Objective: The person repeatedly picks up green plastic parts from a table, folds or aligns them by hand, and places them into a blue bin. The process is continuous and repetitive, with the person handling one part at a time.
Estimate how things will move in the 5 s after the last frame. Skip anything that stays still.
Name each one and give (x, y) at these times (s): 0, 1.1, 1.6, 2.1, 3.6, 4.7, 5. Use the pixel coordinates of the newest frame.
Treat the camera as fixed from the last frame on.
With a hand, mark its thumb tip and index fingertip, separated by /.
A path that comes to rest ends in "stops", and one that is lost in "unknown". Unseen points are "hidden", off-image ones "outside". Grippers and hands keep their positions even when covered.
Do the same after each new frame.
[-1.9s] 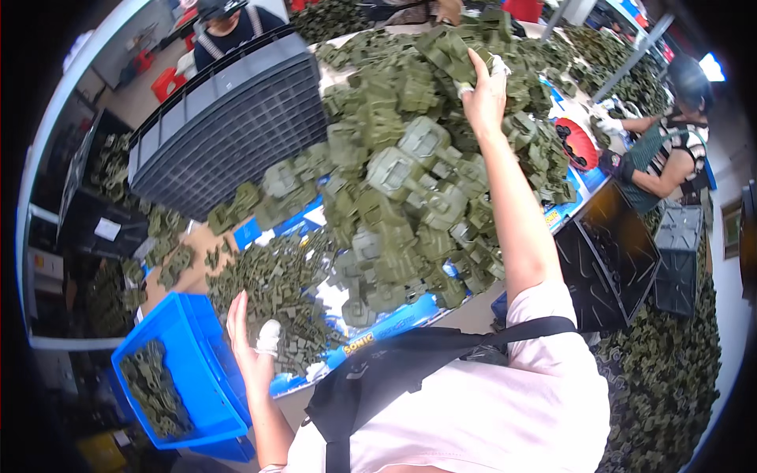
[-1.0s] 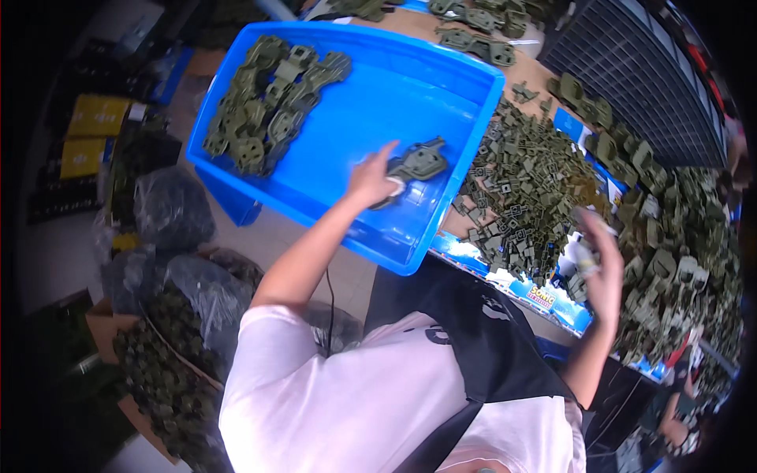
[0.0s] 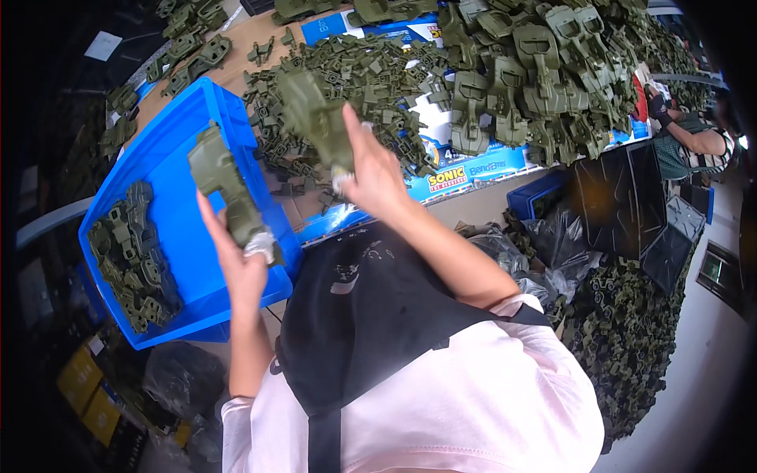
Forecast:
green toy car half shell: (231, 193) (316, 232) (331, 254) (333, 258) (344, 235) (284, 182) (322, 189)
green toy car half shell: (317, 121) (325, 117) (325, 117) (325, 117) (325, 117) (299, 162) (325, 172)
small green plastic insert: hidden (438, 162) (367, 216) (358, 220) hidden hidden hidden
left hand: (266, 231)/(199, 195) (305, 209)/(319, 187) (348, 245)/(353, 213) (348, 262)/(350, 223) (342, 194)/(353, 194) (304, 173)/(272, 149) (315, 195)/(194, 147)
right hand: (338, 174)/(352, 110) (434, 177)/(439, 159) (392, 227)/(374, 214) (375, 231)/(365, 221) (397, 257)/(370, 253) (362, 205)/(356, 143) (380, 209)/(375, 150)

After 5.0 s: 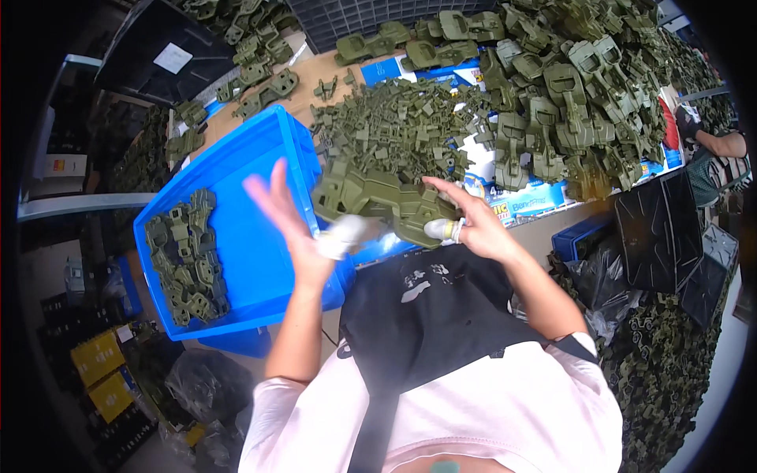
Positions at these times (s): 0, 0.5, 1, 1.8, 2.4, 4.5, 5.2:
green toy car half shell: (381, 210) (413, 266) (411, 268) (402, 254) (484, 210) hidden hidden
green toy car half shell: (384, 196) (418, 254) (414, 255) (398, 243) (492, 193) hidden hidden
green toy car half shell: hidden hidden hidden hidden hidden (184, 238) (326, 204)
green toy car half shell: hidden hidden hidden hidden hidden (182, 228) (344, 196)
left hand: (378, 208)/(279, 158) (408, 277)/(427, 226) (400, 280)/(427, 229) (391, 281)/(394, 223) (472, 237)/(427, 141) (214, 241)/(193, 230) (351, 239)/(301, 203)
right hand: (430, 231)/(428, 180) (444, 268)/(428, 236) (434, 273)/(425, 237) (401, 277)/(387, 220) (511, 214)/(523, 135) (637, 47)/(628, 20) (375, 236)/(356, 172)

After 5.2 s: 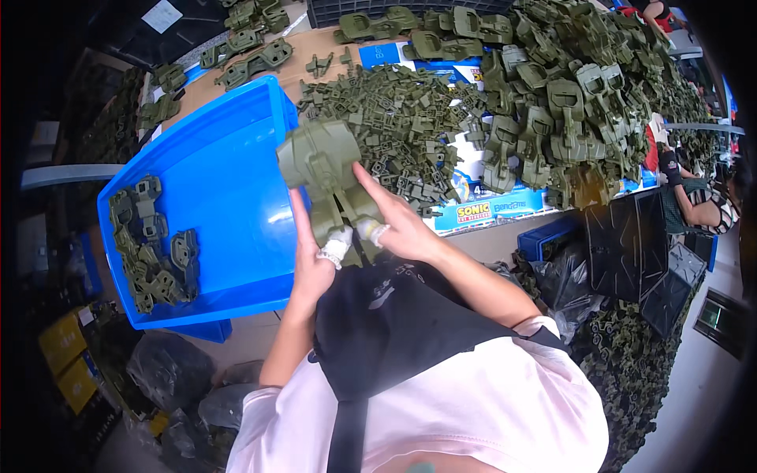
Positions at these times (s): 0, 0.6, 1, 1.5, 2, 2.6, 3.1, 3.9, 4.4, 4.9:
green toy car half shell: (319, 189) (308, 214) (371, 212) (396, 229) (390, 239) (373, 225) (395, 242) (268, 224) (337, 206) (355, 200)
green toy car half shell: (343, 183) (356, 184) (356, 184) (356, 184) (356, 184) (356, 184) (356, 184) (347, 184) (350, 190) (362, 188)
small green plastic insert: hidden (459, 167) (453, 171) (430, 197) (417, 210) hidden hidden hidden hidden hidden
small green plastic insert: hidden hidden hidden hidden hidden (447, 197) (412, 255) hidden hidden hidden
left hand: (342, 229)/(292, 185) (282, 222)/(317, 191) (378, 194)/(378, 174) (413, 236)/(414, 190) (404, 254)/(405, 206) (364, 191)/(381, 198) (399, 204)/(405, 204) (246, 218)/(253, 196) (361, 203)/(315, 170) (329, 205)/(252, 184)
right hand: (368, 228)/(357, 159) (438, 176)/(454, 165) (450, 183)/(452, 172) (460, 211)/(436, 195) (434, 219)/(421, 209) (455, 209)/(449, 195) (442, 263)/(418, 260) (380, 211)/(365, 176) (378, 245)/(379, 187) (407, 229)/(401, 182)

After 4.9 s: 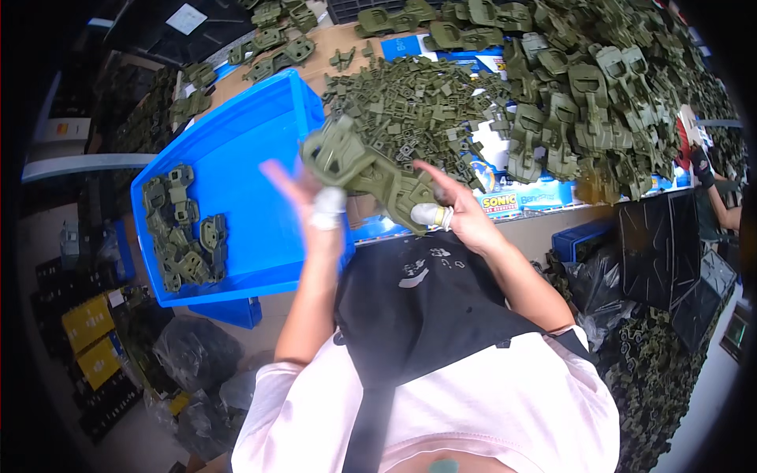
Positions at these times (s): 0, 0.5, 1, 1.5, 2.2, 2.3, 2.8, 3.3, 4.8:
green toy car half shell: (369, 183) (430, 250) (429, 239) (418, 235) (477, 236) (495, 237) (595, 210) (679, 134) hidden
green toy car half shell: (374, 170) (437, 239) (432, 223) (425, 223) (500, 229) (520, 231) (617, 197) (688, 134) hidden
left hand: (338, 185)/(270, 168) (414, 256)/(445, 212) (398, 258)/(397, 186) (408, 253)/(414, 199) (456, 237)/(469, 190) (466, 236)/(486, 179) (560, 219)/(558, 127) (450, 117)/(438, 72) (211, 248)/(263, 210)
right hand: (420, 212)/(416, 167) (454, 253)/(442, 221) (481, 247)/(476, 203) (434, 249)/(408, 191) (513, 248)/(499, 185) (527, 247)/(530, 190) (618, 246)/(639, 209) (680, 144)/(690, 149) (344, 236)/(302, 197)

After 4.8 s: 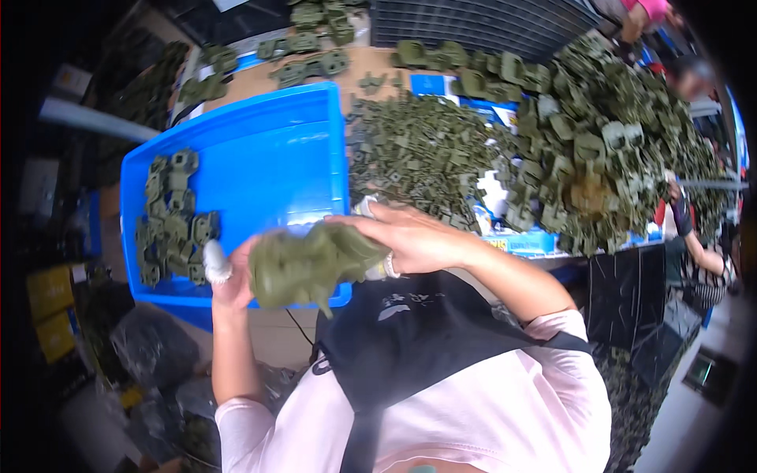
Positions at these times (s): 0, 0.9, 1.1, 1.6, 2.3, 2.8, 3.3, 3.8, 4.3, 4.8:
green toy car half shell: (312, 274) (368, 226) (375, 235) (405, 241) (402, 256) (400, 259) (381, 228) (413, 254) (396, 258) (353, 216)
green toy car half shell: (319, 251) (412, 177) (412, 177) (412, 177) (412, 177) (412, 177) (412, 177) (412, 177) (412, 177) (429, 168)
small green plastic insert: hidden hidden (477, 218) (453, 224) (440, 232) (432, 237) hidden hidden hidden hidden
small green plastic insert: hidden hidden hidden hidden hidden hidden (480, 200) (425, 273) hidden hidden
left hand: (232, 254)/(283, 221) (354, 210)/(375, 203) (371, 216)/(375, 198) (415, 228)/(415, 207) (421, 258)/(427, 223) (410, 278)/(420, 234) (377, 203)/(389, 204) (428, 218)/(423, 209) (398, 231)/(398, 225) (363, 217)/(332, 181)
right hand: (374, 265)/(338, 219) (485, 205)/(489, 185) (482, 230)/(480, 212) (474, 244)/(467, 225) (460, 252)/(445, 230) (445, 254)/(436, 240) (477, 211)/(484, 202) (452, 286)/(427, 275) (431, 285)/(413, 283) (437, 218)/(446, 173)

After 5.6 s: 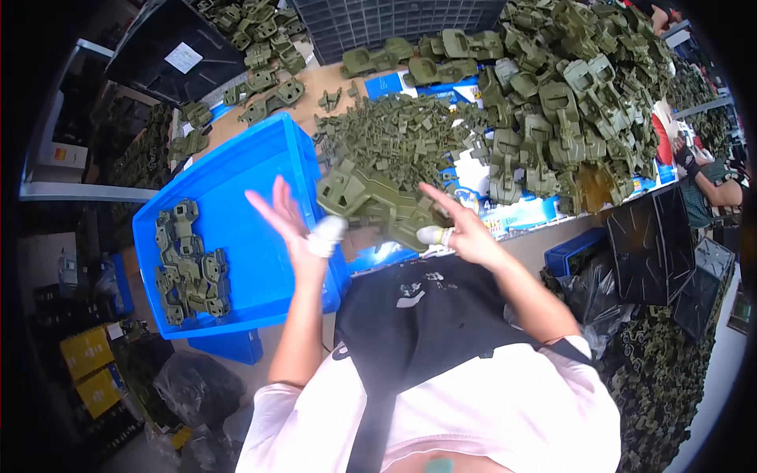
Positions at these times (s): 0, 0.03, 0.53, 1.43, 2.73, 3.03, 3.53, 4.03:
green toy car half shell: (378, 210) (382, 220) (417, 277) (393, 286) (587, 221) (607, 207) (683, 98) hidden
green toy car half shell: (383, 197) (386, 206) (420, 266) (408, 281) (613, 207) (620, 193) (694, 100) hidden
left hand: (359, 219)/(309, 174) (363, 226)/(298, 173) (409, 292)/(426, 244) (382, 298)/(382, 255) (535, 240)/(522, 149) (577, 212)/(572, 160) (564, 110)/(537, 65) (352, 173)/(304, 150)
right hand: (420, 237)/(415, 192) (427, 238)/(424, 189) (440, 278)/(426, 250) (394, 290)/(378, 249) (604, 246)/(606, 210) (626, 234)/(637, 203) (681, 109)/(688, 118) (655, 90)/(667, 84)

